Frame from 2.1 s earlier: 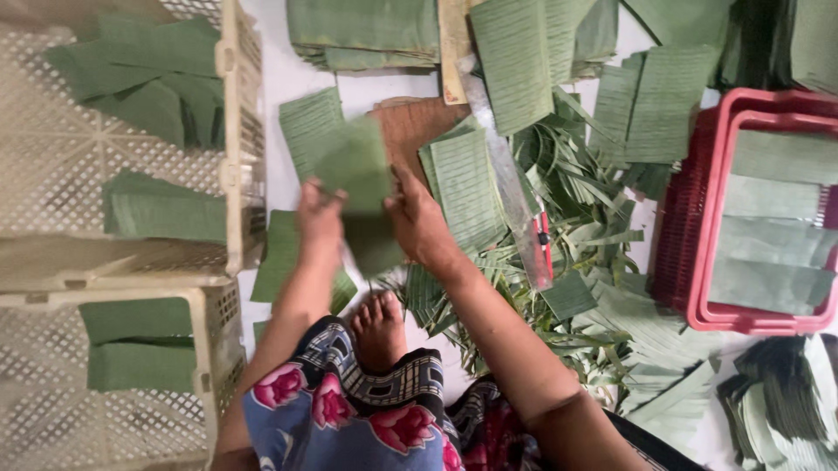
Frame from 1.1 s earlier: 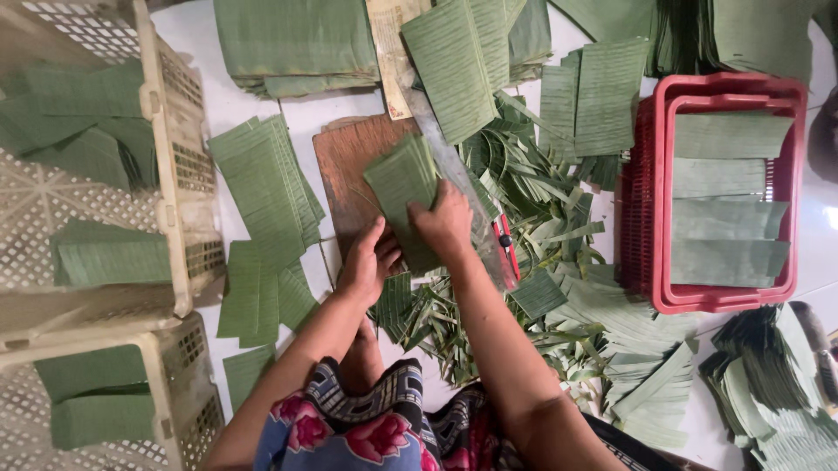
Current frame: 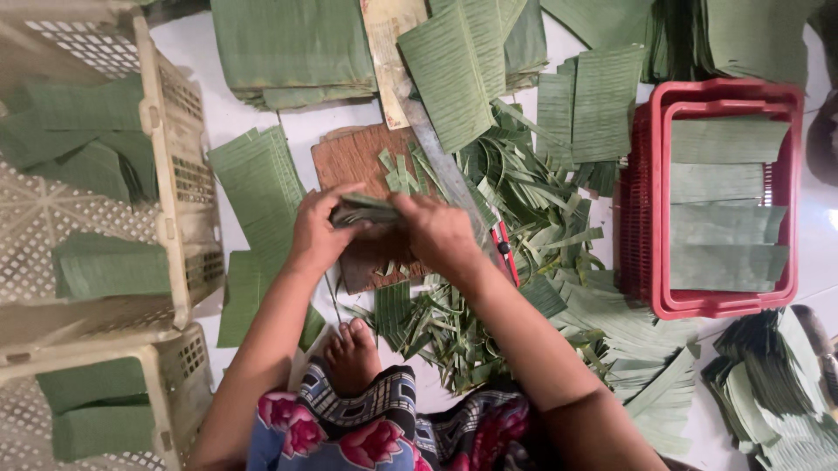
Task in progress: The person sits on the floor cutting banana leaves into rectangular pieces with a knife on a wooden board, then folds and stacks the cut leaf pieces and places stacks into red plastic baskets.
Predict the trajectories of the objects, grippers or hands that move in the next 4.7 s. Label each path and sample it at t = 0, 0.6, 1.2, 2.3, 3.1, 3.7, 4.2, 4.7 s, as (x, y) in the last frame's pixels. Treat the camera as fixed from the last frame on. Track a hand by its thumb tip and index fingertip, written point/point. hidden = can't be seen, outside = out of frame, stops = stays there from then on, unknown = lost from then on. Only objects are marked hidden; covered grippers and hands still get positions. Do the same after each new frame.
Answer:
stack of rectangular banana leaf pieces: (367, 212) (388, 224) (385, 238) (390, 244) (388, 243) (387, 249) (374, 228) (401, 232)
loose bunch of banana leaf pieces: (454, 71) (466, 43) (475, 48) (465, 42) (448, 24) (378, 173) (366, 201) hidden
left hand: (369, 225)/(361, 187) (352, 221)/(341, 209) (347, 237)/(339, 224) (353, 243)/(345, 234) (351, 243)/(344, 224) (355, 252)/(352, 242) (363, 228)/(351, 211) (386, 249)/(361, 192)
right hand: (404, 218)/(397, 203) (432, 107)/(480, 58) (478, 68)/(506, 48) (464, 34)/(476, 39) (444, 18)/outside (412, 181)/(398, 153) (396, 247)/(388, 188) (392, 251)/(363, 195)

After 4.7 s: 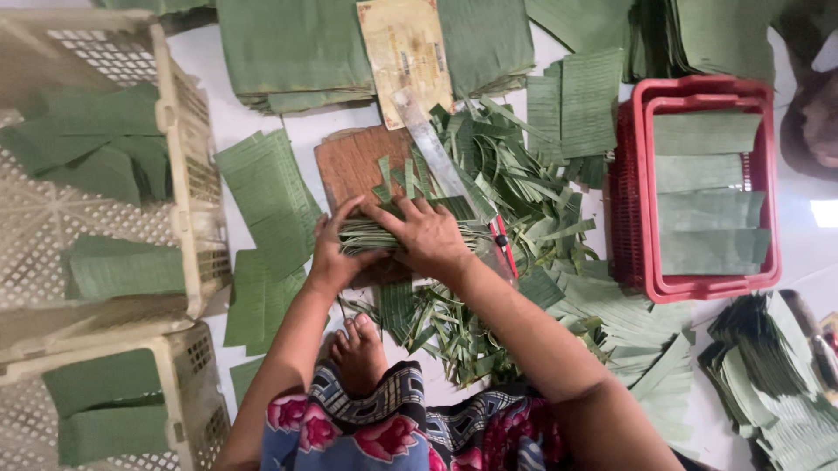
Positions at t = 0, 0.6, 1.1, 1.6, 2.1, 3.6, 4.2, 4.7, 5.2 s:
stack of rectangular banana leaf pieces: (399, 235) (409, 226) (408, 228) (391, 222) (379, 221) stops
red plastic basket with cut leaves: (710, 195) (710, 195) (710, 195) (710, 195) (710, 195) (685, 196) (665, 202) (667, 208) (660, 218)
empty red plastic basket: (700, 186) (700, 186) (700, 186) (700, 186) (700, 186) (666, 183) (643, 192) (644, 201) (633, 213)
left hand: (385, 254)/(359, 199) (371, 248)/(362, 216) (366, 260)/(362, 221) (359, 238)/(351, 221) (346, 232)/(337, 215) (599, 254)/(590, 240) (588, 244)/(572, 209) (587, 181)/(569, 134) (559, 133)/(558, 113)
right hand: (391, 255)/(362, 200) (476, 228)/(474, 208) (448, 222)/(471, 180) (415, 263)/(431, 200) (419, 250)/(423, 209) (728, 250)/(731, 236) (712, 251)/(722, 249) (705, 260)/(714, 261) (698, 274)/(705, 277)

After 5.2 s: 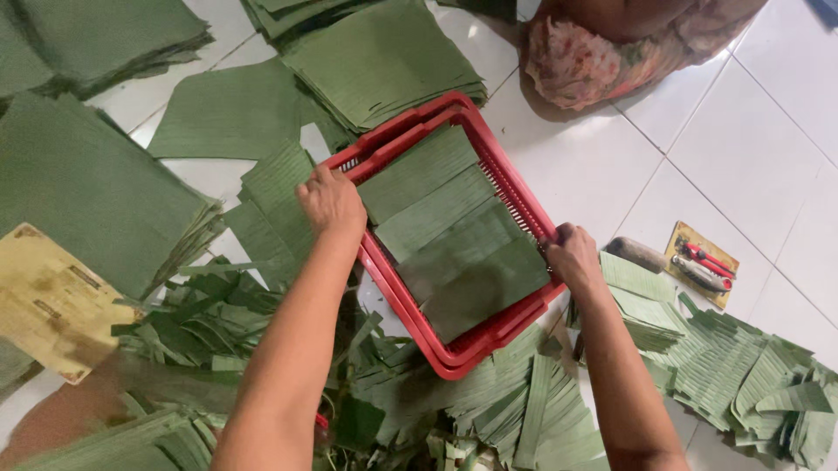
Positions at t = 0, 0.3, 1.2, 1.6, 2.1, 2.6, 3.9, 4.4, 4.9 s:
stack of rectangular banana leaf pieces: (131, 449) (131, 449) (131, 449) (131, 449) (131, 449) (131, 449) (185, 412) (175, 424) (175, 394)
red plastic basket with cut leaves: (452, 237) (452, 238) (624, 342) (601, 437) (579, 430) stops
empty red plastic basket: (443, 232) (442, 233) (438, 212) stops
left hand: (343, 191)/(330, 173) (339, 194)/(329, 180) (478, 261)/(464, 243) (495, 396)/(483, 373) (463, 364)/(453, 323) (53, 408)/(11, 392) (182, 431)/(155, 398) (175, 427)/(163, 409) (150, 395)/(111, 373)
right hand: (545, 239)/(555, 235) (540, 245)/(553, 238) (737, 307)/(734, 299) (666, 415)/(665, 401) (694, 336)/(706, 305) (289, 347)/(292, 307) (269, 403)/(240, 359) (257, 402)/(235, 376) (260, 398)/(266, 356)

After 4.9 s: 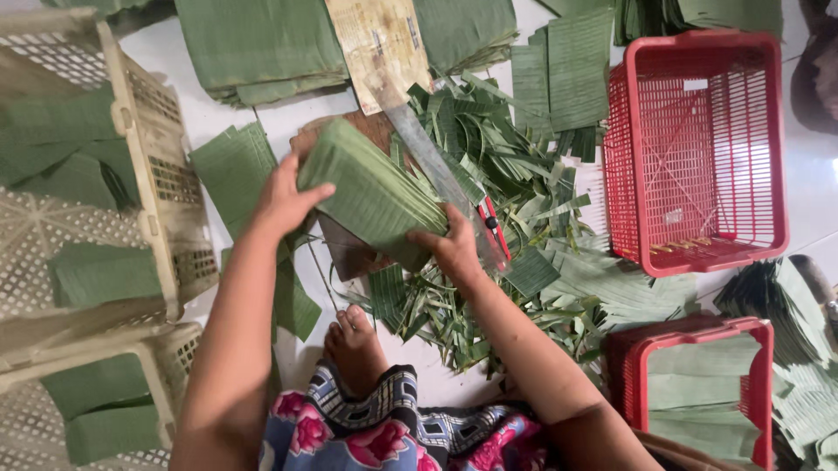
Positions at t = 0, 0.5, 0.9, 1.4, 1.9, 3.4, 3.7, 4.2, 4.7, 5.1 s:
metal ruler: (440, 177) (440, 177) (440, 177) (443, 182) (376, 220) stops
left hand: (332, 189)/(309, 155) (338, 178)/(327, 147) (375, 210)/(346, 175) (385, 222)/(349, 182) (378, 223)/(351, 185) (379, 246)/(351, 177) (365, 270)/(350, 180) stops
right hand: (413, 238)/(428, 209) (395, 243)/(412, 193) (417, 232)/(423, 222) (468, 222)/(483, 203) (416, 260)/(421, 257) (411, 257)/(421, 256) (412, 257)/(420, 254) (417, 255)/(426, 253) (415, 256)/(425, 255) (432, 247)/(423, 238)

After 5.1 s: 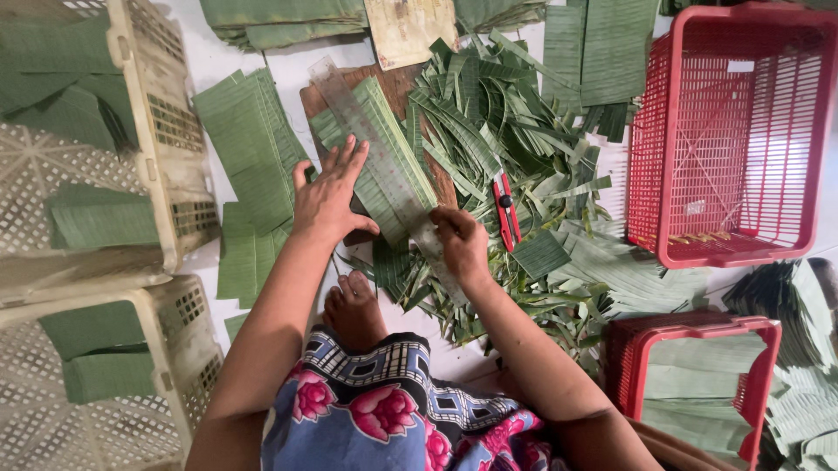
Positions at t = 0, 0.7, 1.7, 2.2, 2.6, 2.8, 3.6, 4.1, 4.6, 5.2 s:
red utility knife: (505, 204) (505, 204) (505, 204) (505, 204) (505, 204) (505, 204) (505, 204) (505, 204) (504, 199) (526, 196)
left hand: (377, 240)/(363, 143) (377, 240)/(364, 142) (391, 212)/(367, 141) (392, 213)/(355, 148) (393, 212)/(353, 145) (390, 215)/(361, 139) (391, 212)/(371, 138) (396, 202)/(366, 139) (401, 214)/(367, 136) (402, 215)/(360, 135)
right hand: (442, 221)/(434, 211) (435, 211)/(436, 209) (426, 235)/(438, 249) (425, 235)/(437, 251) (424, 235)/(435, 249) (423, 236)/(436, 250) (426, 233)/(439, 249) (426, 238)/(442, 248) (494, 211)/(517, 201) (511, 213)/(530, 206)

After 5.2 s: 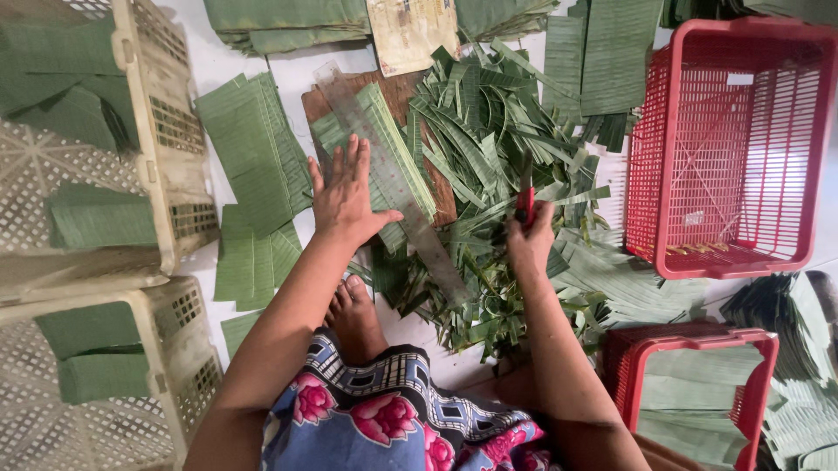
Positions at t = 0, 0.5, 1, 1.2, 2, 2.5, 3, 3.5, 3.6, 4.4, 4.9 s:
red utility knife: (525, 201) (455, 224) (455, 224) (454, 225) (472, 218) (460, 225) (459, 223) (458, 225) (457, 223) (494, 213) (409, 155)
left hand: (401, 219)/(361, 139) (403, 221)/(362, 138) (386, 196)/(364, 138) (384, 188)/(365, 137) (399, 215)/(362, 140) stops
right hand: (510, 217)/(529, 211) (439, 252)/(448, 234) (438, 251)/(449, 240) (438, 251)/(447, 238) (455, 237)/(462, 233) (442, 251)/(455, 244) (442, 251)/(455, 244) (441, 252)/(450, 241) (441, 252)/(448, 238) (488, 210)/(489, 212) (404, 178)/(416, 167)

